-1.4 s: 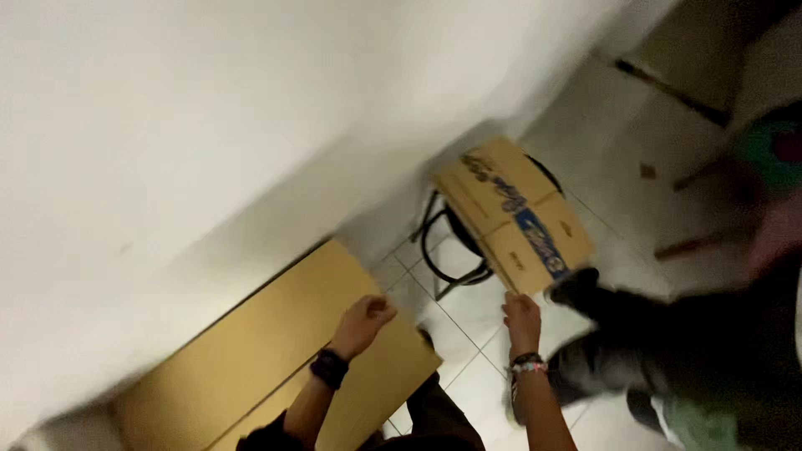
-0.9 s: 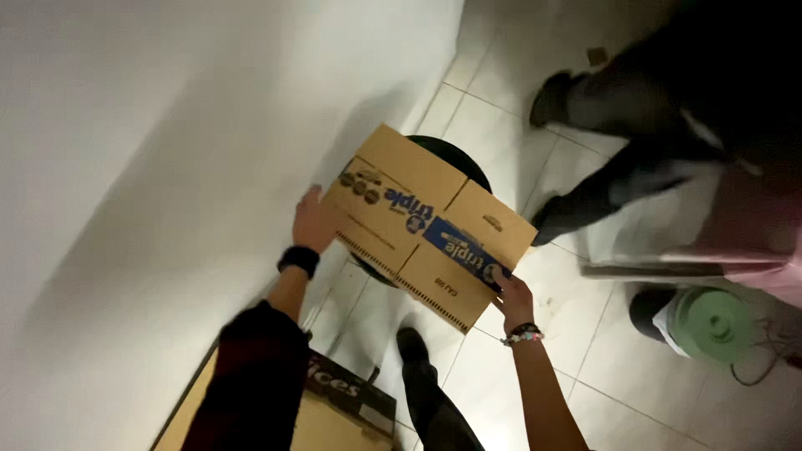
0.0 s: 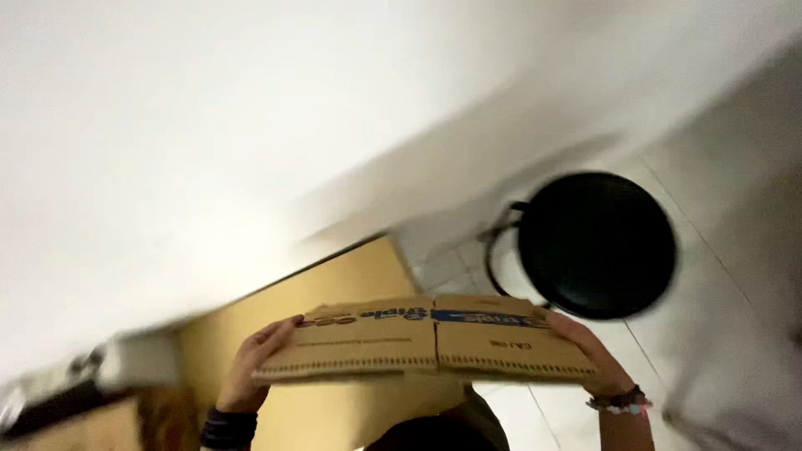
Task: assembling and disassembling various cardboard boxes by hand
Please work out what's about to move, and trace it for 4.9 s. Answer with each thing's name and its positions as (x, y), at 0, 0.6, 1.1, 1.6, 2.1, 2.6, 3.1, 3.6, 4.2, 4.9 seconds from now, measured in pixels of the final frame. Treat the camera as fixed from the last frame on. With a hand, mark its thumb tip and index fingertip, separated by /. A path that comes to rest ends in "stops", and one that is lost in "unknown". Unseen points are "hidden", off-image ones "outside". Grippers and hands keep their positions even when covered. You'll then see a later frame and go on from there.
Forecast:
small cardboard box with blue 'triple' logo: (426, 341) (387, 349) (389, 351) (384, 344) (367, 333) (371, 321) (374, 328) (367, 342) (374, 340) (377, 339)
left hand: (288, 320)/(309, 318) (245, 332)/(288, 331) (248, 338)/(295, 311) (333, 367)/(318, 323) (318, 321)/(294, 278) (334, 316)/(300, 283) (370, 328)/(324, 277) (341, 329)/(332, 293) (325, 325)/(326, 315) (379, 299)/(313, 281)
right hand: (550, 318)/(528, 309) (496, 318)/(489, 321) (489, 306)/(479, 307) (464, 288)/(474, 258) (432, 307)/(413, 252) (424, 301)/(394, 250) (400, 298)/(401, 272) (383, 376)/(377, 304) (395, 336)/(379, 287) (359, 291)/(360, 264)

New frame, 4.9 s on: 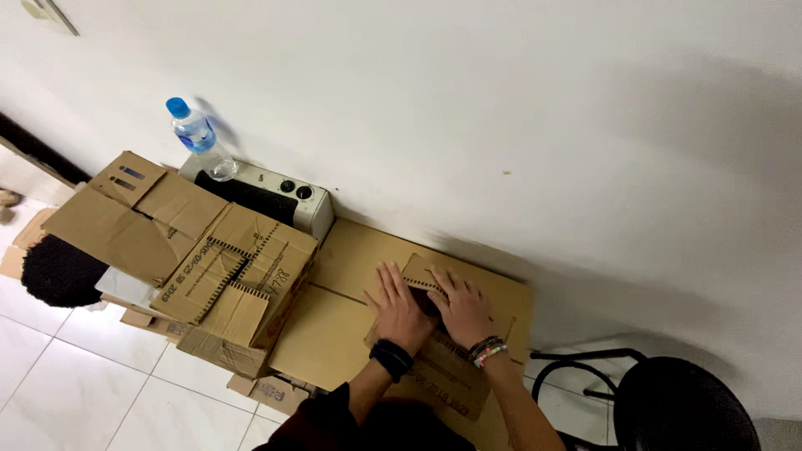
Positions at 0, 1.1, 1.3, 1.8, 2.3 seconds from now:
small cardboard box with blue 'triple' logo: (429, 336) (438, 343) (446, 334) (463, 365) (448, 376)
left hand: (434, 306)/(391, 261) (440, 312)/(416, 265) (414, 298)/(382, 266) (432, 383)/(396, 383) (466, 353)/(483, 315)
right hand: (429, 289)/(434, 268) (442, 349)/(474, 314) (452, 355)/(518, 345) (468, 313)/(514, 291) (473, 322)/(493, 305)

